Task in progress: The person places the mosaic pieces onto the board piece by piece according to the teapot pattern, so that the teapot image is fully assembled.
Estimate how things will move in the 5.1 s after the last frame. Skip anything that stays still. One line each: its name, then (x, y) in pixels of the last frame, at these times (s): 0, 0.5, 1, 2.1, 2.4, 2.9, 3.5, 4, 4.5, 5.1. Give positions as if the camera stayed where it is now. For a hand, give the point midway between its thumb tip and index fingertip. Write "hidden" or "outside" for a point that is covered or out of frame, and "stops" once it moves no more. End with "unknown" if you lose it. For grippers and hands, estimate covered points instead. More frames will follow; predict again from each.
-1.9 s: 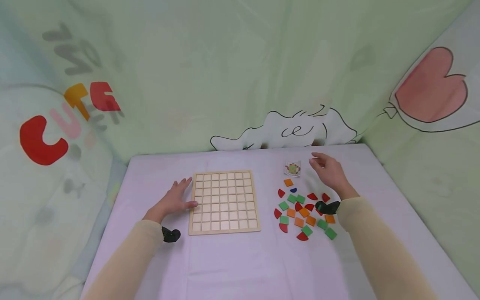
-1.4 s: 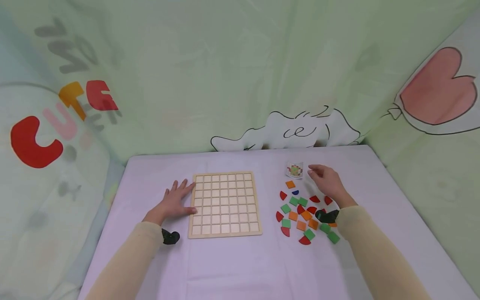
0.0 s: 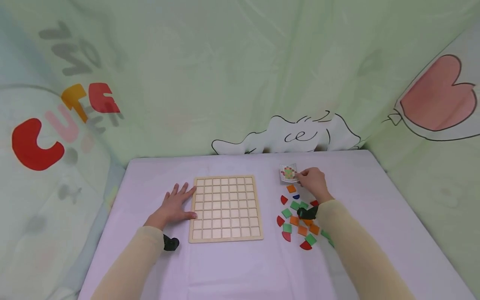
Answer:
teapot pattern card: (289, 173) (271, 185) (267, 191) stops
blue semicircle tile: (296, 197) (296, 197) (296, 197) (296, 197) (296, 197) (297, 195) (298, 193) (299, 194) (297, 191) (280, 181)
right hand: (308, 176) (291, 188) (286, 193) (297, 188) (312, 188) (307, 200) (310, 197) (310, 194) (309, 191) (292, 181)

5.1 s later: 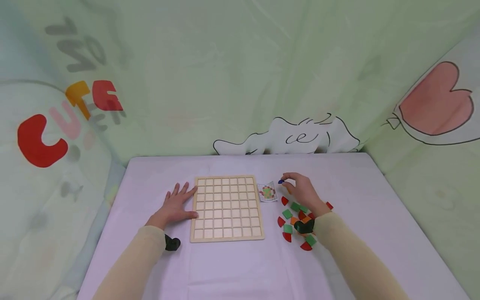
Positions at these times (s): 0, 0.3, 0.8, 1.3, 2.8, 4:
blue semicircle tile: (281, 182) (269, 180) (249, 180) (230, 180) (225, 184) (226, 184)
right hand: (293, 182) (282, 179) (261, 180) (242, 181) (238, 184) (249, 175)

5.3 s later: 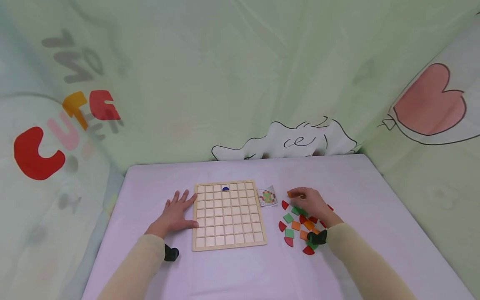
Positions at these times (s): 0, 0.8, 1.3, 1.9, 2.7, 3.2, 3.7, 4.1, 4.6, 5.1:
red quarter-circle tile: (284, 204) (284, 204) (286, 201) (261, 193) (229, 191) (219, 194) stops
right hand: (300, 196) (294, 204) (296, 201) (273, 193) (241, 191) (231, 192) (229, 195) (230, 193) (231, 191) (256, 179)

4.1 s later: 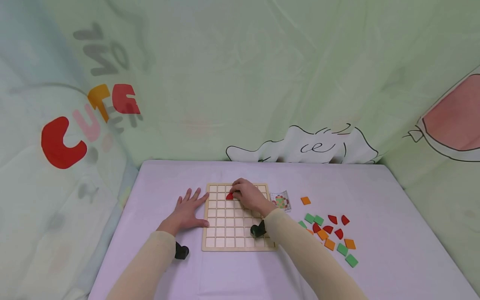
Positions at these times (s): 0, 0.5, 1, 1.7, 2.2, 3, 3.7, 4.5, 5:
orange square tile: (305, 201) (305, 201) (305, 201) (305, 201) (306, 201) (306, 195) (277, 185) (243, 195) (238, 196)
right hand: (243, 194) (243, 193) (270, 183) (323, 188) (319, 199) (318, 195) (291, 186) (255, 194) (252, 195)

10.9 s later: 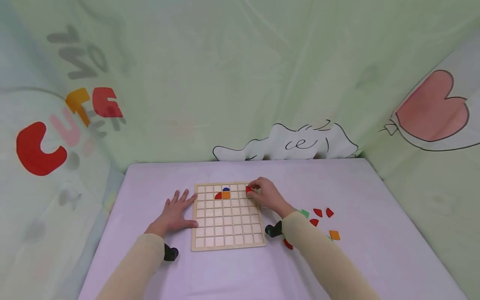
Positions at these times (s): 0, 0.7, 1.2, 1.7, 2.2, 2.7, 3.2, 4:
red quarter-circle tile: (249, 189) (235, 193) stops
right hand: (258, 190) (245, 194) (244, 195) (247, 194) (252, 192) (281, 192) (311, 197) (319, 214)

